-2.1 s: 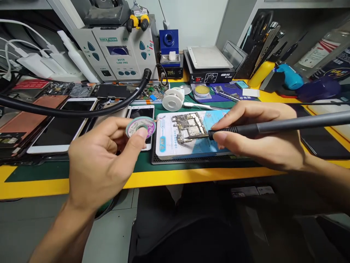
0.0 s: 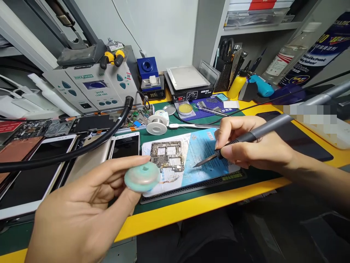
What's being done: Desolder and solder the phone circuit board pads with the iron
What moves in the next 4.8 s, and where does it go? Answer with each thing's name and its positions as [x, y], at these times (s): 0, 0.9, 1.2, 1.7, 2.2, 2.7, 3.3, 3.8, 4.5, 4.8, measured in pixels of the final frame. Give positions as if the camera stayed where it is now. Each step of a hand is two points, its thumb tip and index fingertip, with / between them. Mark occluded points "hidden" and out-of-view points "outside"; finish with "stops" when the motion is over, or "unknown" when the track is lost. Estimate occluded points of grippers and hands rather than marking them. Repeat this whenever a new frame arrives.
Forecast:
grey soldering iron: [258, 133] [261, 160] [259, 163] [257, 163] [246, 144] [243, 135] [246, 138] [247, 138] [247, 135] [247, 134]
green desoldering wick spool: [142, 178] [168, 159] [170, 158] stops
left hand: [142, 181]/[144, 162] [165, 163]/[172, 147] [168, 162]/[175, 145] [169, 160]/[175, 145] [170, 160]/[177, 146] [171, 160]/[177, 147] stops
right hand: [217, 155]/[226, 151] [214, 170]/[219, 170] [214, 175]/[219, 173] [212, 173]/[216, 174] [210, 163]/[215, 162] [207, 161]/[213, 159] [211, 162]/[212, 162] [211, 161]/[211, 162] stops

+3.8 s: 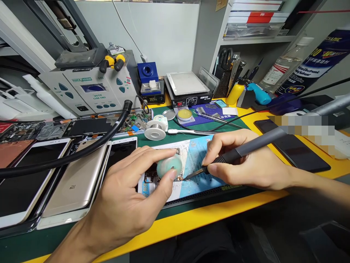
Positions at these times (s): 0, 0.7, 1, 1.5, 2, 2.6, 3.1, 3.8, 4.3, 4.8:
grey soldering iron: [248, 148] [248, 145] [248, 144] [247, 143] [249, 144] [251, 151] [246, 146] [243, 141] stops

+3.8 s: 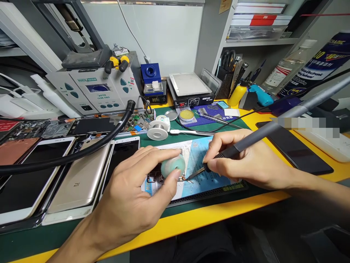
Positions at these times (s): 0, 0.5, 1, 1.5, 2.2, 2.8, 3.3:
right hand: [211, 168]/[213, 168] [210, 168]/[211, 169] [210, 168]/[213, 169] [209, 168]/[211, 168] [208, 168]/[212, 167] [207, 165]/[213, 165] [209, 159]/[219, 161]

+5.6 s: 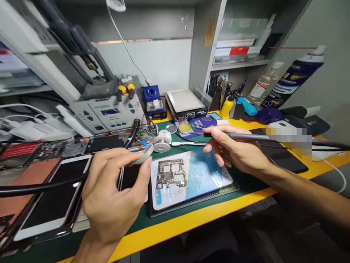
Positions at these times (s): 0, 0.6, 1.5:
grey soldering iron: [241, 136] [258, 123] [249, 127]
green desoldering wick spool: [144, 155] [197, 110] [175, 148]
left hand: [143, 160]/[144, 151] [194, 133]/[200, 124] [175, 147]/[170, 143]
right hand: [210, 130]/[202, 133] [199, 118]/[198, 126] [217, 116]/[205, 127]

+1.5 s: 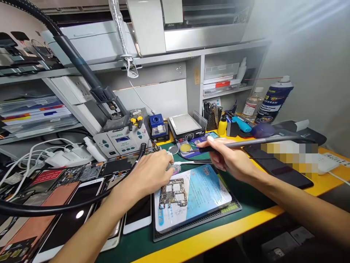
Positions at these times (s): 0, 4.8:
grey soldering iron: [232, 145] [231, 171]
right hand: [204, 138]/[198, 147] [197, 171]/[197, 180]

